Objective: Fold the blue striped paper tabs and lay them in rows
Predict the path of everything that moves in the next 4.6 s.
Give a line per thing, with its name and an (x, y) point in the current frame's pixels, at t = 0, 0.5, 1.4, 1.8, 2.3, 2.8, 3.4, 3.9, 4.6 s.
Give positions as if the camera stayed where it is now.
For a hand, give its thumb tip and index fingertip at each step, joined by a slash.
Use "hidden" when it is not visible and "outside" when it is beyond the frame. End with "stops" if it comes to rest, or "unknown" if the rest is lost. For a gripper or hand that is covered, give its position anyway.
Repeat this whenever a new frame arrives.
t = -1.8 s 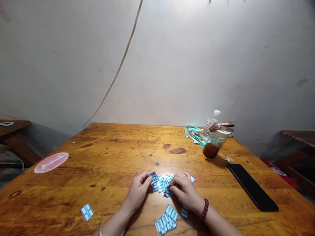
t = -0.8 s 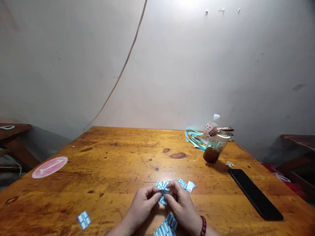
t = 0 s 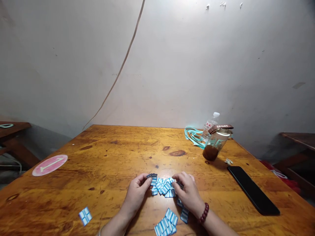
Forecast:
small stack of blue striped paper tabs: (152, 176) (155, 180) (155, 180) (163, 189) (162, 189) (159, 186) (156, 182) (166, 193) (164, 189)
pile of loose blue striped paper tabs: (166, 189) (164, 189) (165, 194) (165, 194) (165, 194) (165, 194) (167, 202) (167, 208) (167, 208)
left hand: (153, 178)/(155, 180) (155, 181)/(157, 184) (156, 182)/(158, 185) (162, 191)/(162, 196) (162, 191)/(161, 196) (160, 187)/(160, 193) (157, 184)/(158, 190) (164, 196)/(170, 200) (164, 191)/(163, 197)
right hand: (174, 182)/(173, 181) (167, 190)/(168, 187) (172, 185)/(170, 191) (171, 198)/(172, 203) (170, 192)/(172, 198) (167, 198)/(169, 200) (171, 187)/(164, 181) (170, 194)/(167, 198) (166, 192)/(166, 189)

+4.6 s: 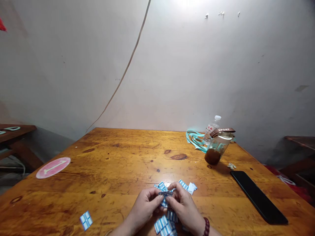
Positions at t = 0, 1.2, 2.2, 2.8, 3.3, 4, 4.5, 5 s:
small stack of blue striped paper tabs: (166, 193) (152, 178) (155, 181) (164, 192) (163, 194) (165, 195) (165, 197) (164, 199)
left hand: (166, 195)/(165, 202) (153, 180)/(153, 184) (156, 183)/(156, 188) (166, 194)/(164, 200) (167, 197)/(165, 200) (165, 194)/(165, 201) (166, 197)/(166, 206) (167, 201)/(166, 210)
right hand: (167, 197)/(167, 194) (174, 197)/(172, 199) (173, 187)/(172, 186) (169, 192)/(170, 190) (169, 193)/(172, 197) (169, 195)/(171, 200) (168, 195)/(171, 200) (167, 201)/(165, 200)

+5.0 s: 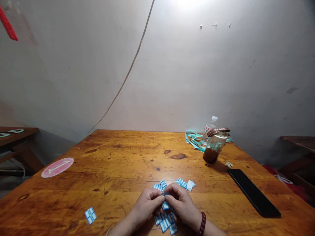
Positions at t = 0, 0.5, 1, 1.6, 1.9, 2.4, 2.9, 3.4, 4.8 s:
small stack of blue striped paper tabs: (164, 194) (164, 192) (164, 192) (165, 192) (165, 192) (165, 193) (164, 191) (155, 177) (161, 190)
pile of loose blue striped paper tabs: (167, 212) (167, 212) (167, 212) (167, 212) (167, 212) (167, 212) (167, 212) (163, 207) (168, 226)
left hand: (167, 195)/(166, 205) (163, 189)/(170, 194) (164, 189)/(170, 198) (163, 189)/(167, 193) (162, 188)/(164, 194) (167, 196)/(166, 200) (163, 190)/(163, 195) (154, 178)/(155, 182) (161, 187)/(163, 191)
right hand: (166, 195)/(165, 195) (166, 193)/(169, 194) (170, 197)/(163, 194) (169, 190)/(170, 187) (168, 192)/(168, 189) (168, 194)/(166, 193) (170, 193)/(166, 188) (161, 215)/(156, 195) (166, 187)/(167, 191)

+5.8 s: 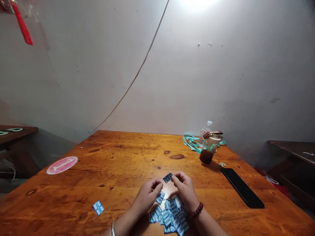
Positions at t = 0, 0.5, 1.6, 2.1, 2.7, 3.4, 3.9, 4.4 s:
small stack of blue striped paper tabs: (168, 178) (153, 187) (155, 185) stops
small stack of blue striped paper tabs: hidden hidden hidden hidden (178, 196) (169, 193) stops
pile of loose blue striped paper tabs: (171, 215) (178, 220) (178, 223) (179, 226) (176, 225) stops
left hand: (164, 185)/(164, 189) (175, 221)/(177, 223) (171, 202)/(173, 203) (167, 229)/(169, 218) (173, 203)/(173, 203) (169, 190)/(169, 194) (173, 194)/(171, 194) (173, 194)/(170, 200)
right hand: (172, 176)/(173, 180) (158, 184)/(157, 185) (184, 205)/(180, 198) (186, 219)/(179, 206) (181, 201)/(180, 203) (170, 193)/(175, 198) (170, 194)/(174, 196) (171, 190)/(174, 194)

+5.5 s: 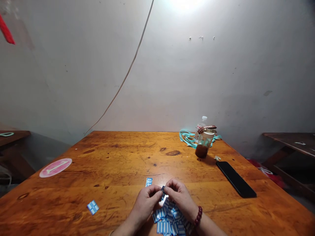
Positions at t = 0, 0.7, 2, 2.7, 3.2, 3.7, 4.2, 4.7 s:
small stack of blue striped paper tabs: (163, 189) (163, 190) (159, 188) (164, 192) (161, 190) (157, 187) (156, 187) (160, 188)
left hand: (166, 190)/(166, 195) (165, 191)/(166, 196) (160, 186)/(158, 191) (164, 193)/(163, 196) (161, 188)/(160, 191) (158, 185)/(157, 187) (158, 184)/(157, 187) (160, 186)/(159, 190)
right hand: (164, 187)/(167, 192) (165, 187)/(167, 193) (165, 193)/(164, 198) (166, 194)/(164, 193) (168, 192)/(167, 189) (170, 217)/(167, 217) (172, 185)/(171, 181) (163, 194)/(158, 198)

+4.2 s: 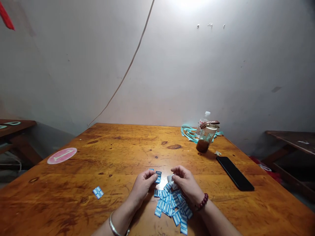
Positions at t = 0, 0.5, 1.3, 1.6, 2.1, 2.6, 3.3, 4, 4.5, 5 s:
small stack of blue striped paper tabs: (158, 176) (161, 178) (156, 175) (156, 175) (158, 176) (163, 177) (163, 179) (163, 180) (163, 181) (151, 171)
left hand: (160, 174)/(159, 177) (161, 176)/(161, 180) (156, 172)/(156, 174) (156, 172)/(156, 175) (159, 173)/(159, 175) (163, 177)/(161, 180) (161, 177)/(162, 180) (163, 178)/(163, 182) (163, 177)/(167, 177) (150, 167)/(152, 167)
right hand: (173, 176)/(172, 172) (164, 183)/(160, 187) (168, 190)/(166, 188) (166, 212)/(162, 198) (167, 186)/(169, 189) (164, 181)/(168, 186) (164, 178)/(167, 181) (165, 178)/(168, 182) (164, 181)/(165, 182) (163, 200)/(159, 182)

